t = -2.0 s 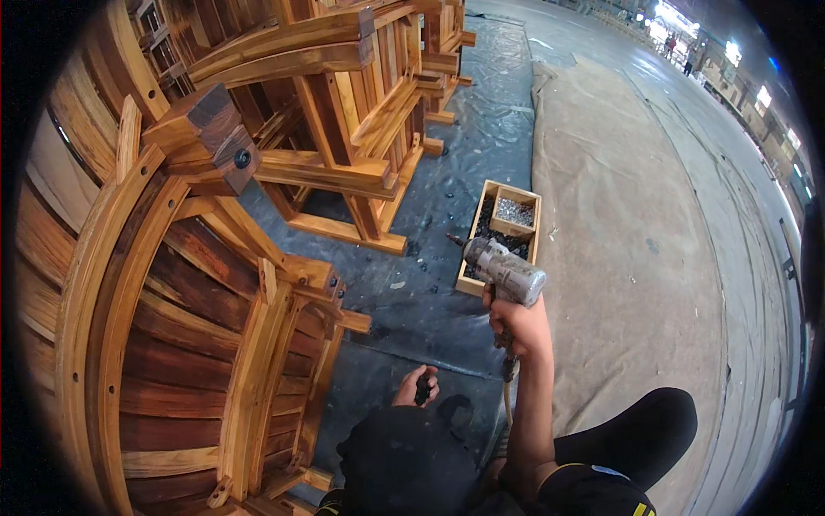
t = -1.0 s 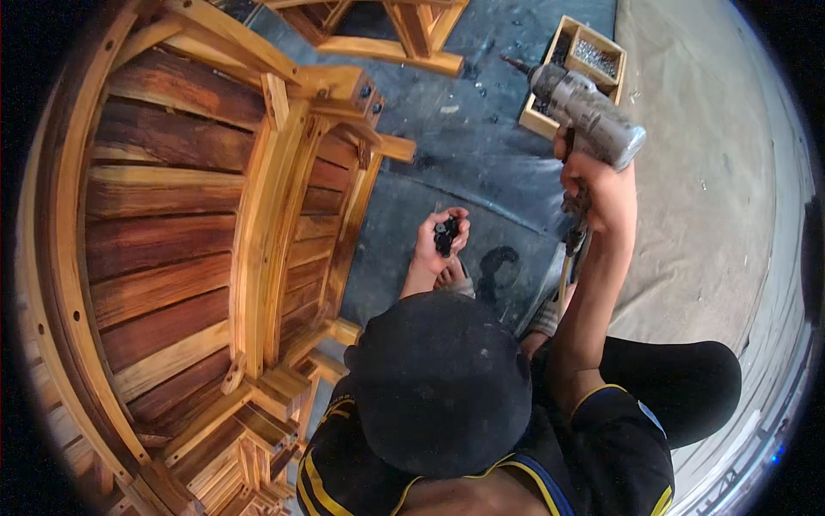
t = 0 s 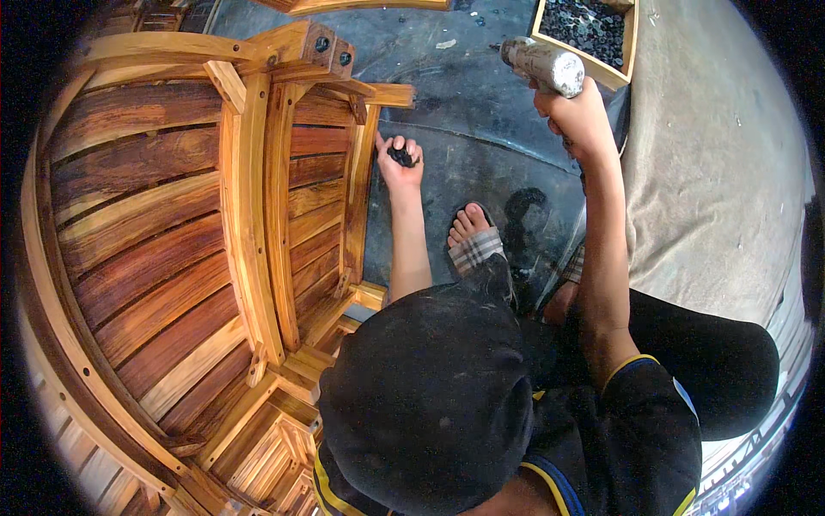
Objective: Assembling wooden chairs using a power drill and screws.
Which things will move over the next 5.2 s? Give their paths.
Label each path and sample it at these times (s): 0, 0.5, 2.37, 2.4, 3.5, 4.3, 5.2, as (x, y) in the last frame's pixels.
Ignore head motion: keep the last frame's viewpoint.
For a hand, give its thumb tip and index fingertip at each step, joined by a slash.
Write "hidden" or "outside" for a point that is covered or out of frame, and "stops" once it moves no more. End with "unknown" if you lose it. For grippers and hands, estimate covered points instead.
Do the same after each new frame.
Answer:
silver pneumatic drill: (547, 70) (543, 70) (539, 74) (537, 73) (531, 79) stops
handful of black plastic foot caps: (401, 156) (408, 149) stops
left hand: (389, 138)/(379, 126) (396, 132)/(382, 118) (393, 126)/(386, 122) (393, 125)/(388, 123) (402, 121)/(381, 113) (400, 124)/(381, 115) (402, 128)/(375, 119)

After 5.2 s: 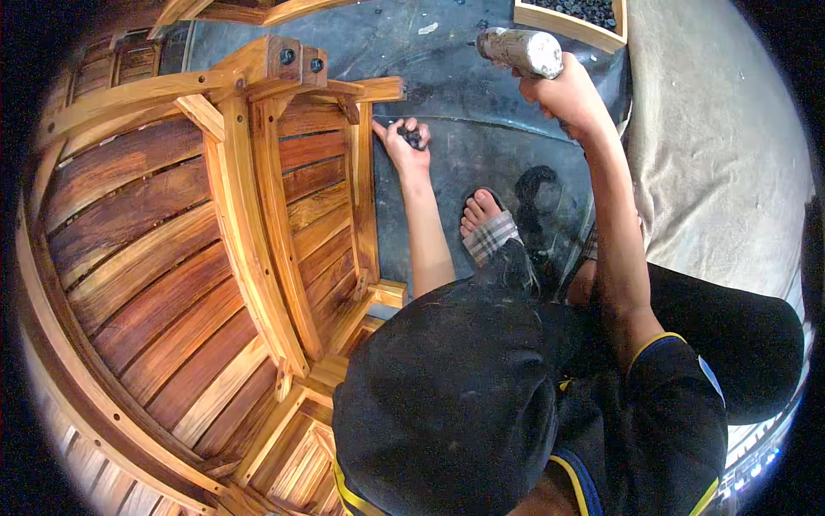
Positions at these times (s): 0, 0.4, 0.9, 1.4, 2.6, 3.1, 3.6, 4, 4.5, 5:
silver pneumatic drill: (525, 53) (522, 52) (524, 53) (535, 53) (510, 95) stops
handful of black plastic foot caps: (411, 137) (409, 143) (412, 138) (422, 146) (417, 190) (410, 186) (402, 182) (406, 180) (405, 178) (413, 192)
left hand: (398, 120)/(370, 115) (396, 127)/(380, 117) (402, 120)/(387, 113) (405, 125)/(396, 123) (400, 173)/(406, 172) (399, 166)/(409, 167) (392, 165)/(401, 159) (397, 161)/(407, 159) (396, 161)/(405, 160) (402, 173)/(409, 170)
right hand: (528, 86)/(525, 76) (527, 86)/(523, 75) (531, 87)/(526, 76) (542, 81)/(542, 68) (417, 136)/(414, 127) (409, 137)/(409, 130) (409, 141)/(411, 138) (411, 147)/(412, 143) (422, 142)/(419, 130) (432, 132)/(431, 121)

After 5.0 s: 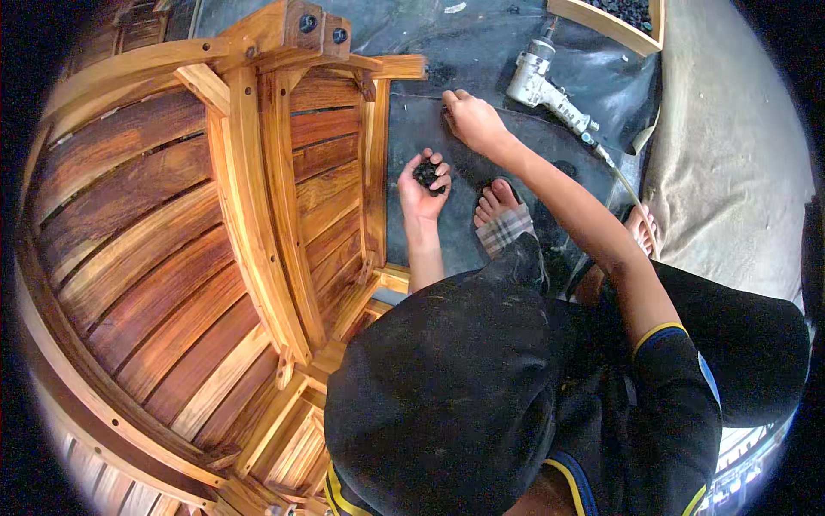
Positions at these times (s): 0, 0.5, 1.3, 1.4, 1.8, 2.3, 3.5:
handful of black plastic foot caps: (428, 175) (433, 163) (438, 169) (431, 169) (425, 175) (432, 181) (472, 132)
left hand: (417, 155)/(425, 152) (422, 143)/(435, 142) (426, 144)/(441, 149) (423, 142)/(436, 147) (413, 150)/(422, 159) (413, 150)/(426, 150) (457, 105)/(475, 114)
right hand: (451, 115)/(451, 103) (444, 133)/(442, 129) (445, 150)/(448, 139) (432, 150)/(435, 140) (413, 114)/(405, 105) (417, 159)/(413, 152) (475, 91)/(481, 95)

